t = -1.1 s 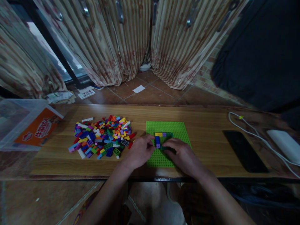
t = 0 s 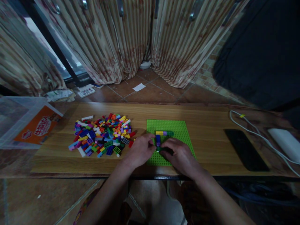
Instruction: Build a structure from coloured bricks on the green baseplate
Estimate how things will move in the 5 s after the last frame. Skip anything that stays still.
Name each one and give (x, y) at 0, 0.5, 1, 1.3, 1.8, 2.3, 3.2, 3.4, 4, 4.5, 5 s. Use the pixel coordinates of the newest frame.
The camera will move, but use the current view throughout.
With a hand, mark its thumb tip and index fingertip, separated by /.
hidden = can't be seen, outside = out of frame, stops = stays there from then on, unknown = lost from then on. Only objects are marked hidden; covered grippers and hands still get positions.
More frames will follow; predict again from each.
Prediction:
left hand: (153, 147)/(157, 139) (155, 146)/(158, 140) (156, 146)/(156, 140) (156, 146)/(156, 140) (155, 146)/(156, 140) (156, 154)/(160, 129) (158, 151)/(160, 125) (158, 151)/(160, 125) (158, 145)/(160, 127) (159, 146)/(159, 129) (144, 131)/(144, 120)
right hand: (162, 151)/(160, 149) (162, 151)/(160, 149) (162, 150)/(159, 150) (162, 150)/(159, 151) (162, 151)/(160, 149) (176, 138)/(175, 137) (187, 128)/(180, 124) (188, 129)/(179, 123) (185, 129)/(177, 126) (184, 128)/(177, 127) (186, 127)/(180, 126)

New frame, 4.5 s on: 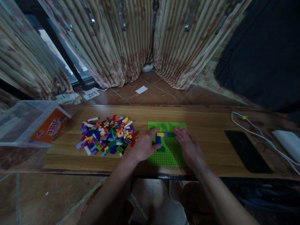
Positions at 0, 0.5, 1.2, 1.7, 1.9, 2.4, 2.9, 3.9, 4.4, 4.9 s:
left hand: (159, 146)/(160, 129) (145, 131)/(145, 121) (100, 116)/(101, 116) (91, 118)/(91, 118) (88, 119)/(88, 118) (93, 122)/(94, 120) (107, 133)/(105, 128) (137, 139)/(140, 131) (138, 139)/(142, 133) (137, 138)/(140, 130)
right hand: (184, 129)/(178, 128) (185, 128)/(180, 127) (147, 145)/(144, 144) (139, 148)/(136, 148) (136, 148)/(134, 149) (135, 145)/(134, 146) (136, 145)/(134, 146) (138, 138)/(138, 139) (139, 138)/(140, 139) (144, 134)/(142, 136)

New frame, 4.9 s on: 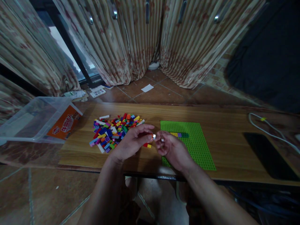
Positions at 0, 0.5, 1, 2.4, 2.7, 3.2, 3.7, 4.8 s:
small orange brick: (154, 136) (154, 138) (150, 135) (189, 146) (184, 149) stops
tiny white brick: (163, 140) hidden hidden hidden hidden (155, 138) stops
left hand: (154, 137)/(156, 129) (156, 139)/(156, 132) (151, 136)/(153, 132) (176, 140)/(178, 140) (178, 142)/(181, 141) (181, 148)/(185, 144) (180, 148)/(184, 143) (178, 144)/(185, 139)
right hand: (161, 134)/(158, 136) (156, 137)/(157, 142) (156, 143)/(152, 142) (190, 150)/(186, 142) (188, 153)/(182, 137) (186, 153)/(182, 135) (185, 152)/(181, 135) (192, 146)/(187, 137)

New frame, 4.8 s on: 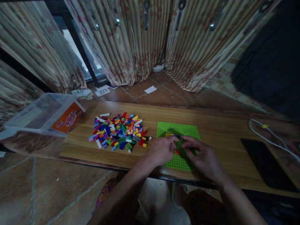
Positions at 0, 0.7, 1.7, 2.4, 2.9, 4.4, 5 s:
grey brick: (136, 138) (136, 138) (139, 137) (171, 140) (187, 147) (183, 151) (182, 151)
left hand: (173, 145)/(180, 141) (132, 137)/(137, 134) (138, 138)/(142, 134) (169, 140)/(170, 139) (178, 139)/(181, 138) (179, 149)/(183, 144) (177, 148)/(183, 141)
right hand: (185, 148)/(181, 138) (201, 138)/(200, 134) (197, 135)/(194, 131) (182, 147)/(180, 138) (188, 150)/(185, 148) (185, 152)/(183, 152) (185, 153)/(183, 154)

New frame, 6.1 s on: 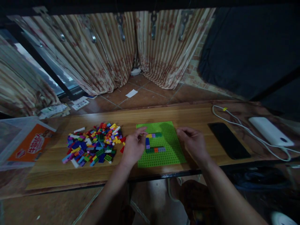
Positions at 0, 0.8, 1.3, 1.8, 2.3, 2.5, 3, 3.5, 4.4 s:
red brick: (122, 149) (122, 149) (122, 149) (123, 150) (123, 152) (123, 151) (120, 149) (119, 152) (139, 142)
left hand: (145, 135)/(148, 130) (140, 135)/(143, 127) (143, 136)/(145, 128) (116, 128)/(122, 124) (96, 129)/(100, 126) (97, 130)/(101, 127) (99, 128)/(100, 127) (103, 128)/(105, 126) (123, 130)/(124, 129)
right hand: (176, 132)/(175, 132) (175, 129)/(166, 122) (173, 131)/(165, 125) (153, 137)/(153, 132) (121, 156)/(123, 151) (120, 155)/(123, 150) (116, 153)/(116, 146) (116, 156)/(115, 150) (140, 146)/(137, 134)

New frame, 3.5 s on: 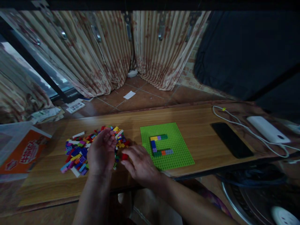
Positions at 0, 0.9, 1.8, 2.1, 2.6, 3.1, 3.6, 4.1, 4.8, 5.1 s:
red brick: (124, 157) (145, 146) (157, 150) (147, 157) (125, 162) (120, 159) hidden hidden hidden hidden
left hand: (106, 132)/(109, 130) (129, 133)/(130, 132) (137, 136)/(139, 136) (112, 130)/(113, 129) (88, 134)/(90, 133) (72, 138)/(76, 136) (75, 138)/(75, 136) (77, 138)/(76, 136) (70, 140)/(72, 139) (67, 141)/(70, 139)
right hand: (122, 161)/(120, 155) (147, 150)/(143, 137) (157, 153)/(155, 149) (147, 160)/(145, 155) (126, 165)/(121, 161) (121, 160)/(116, 156) (110, 160)/(102, 160) (109, 157)/(102, 157) (99, 164)/(100, 159) (102, 161)/(100, 159)

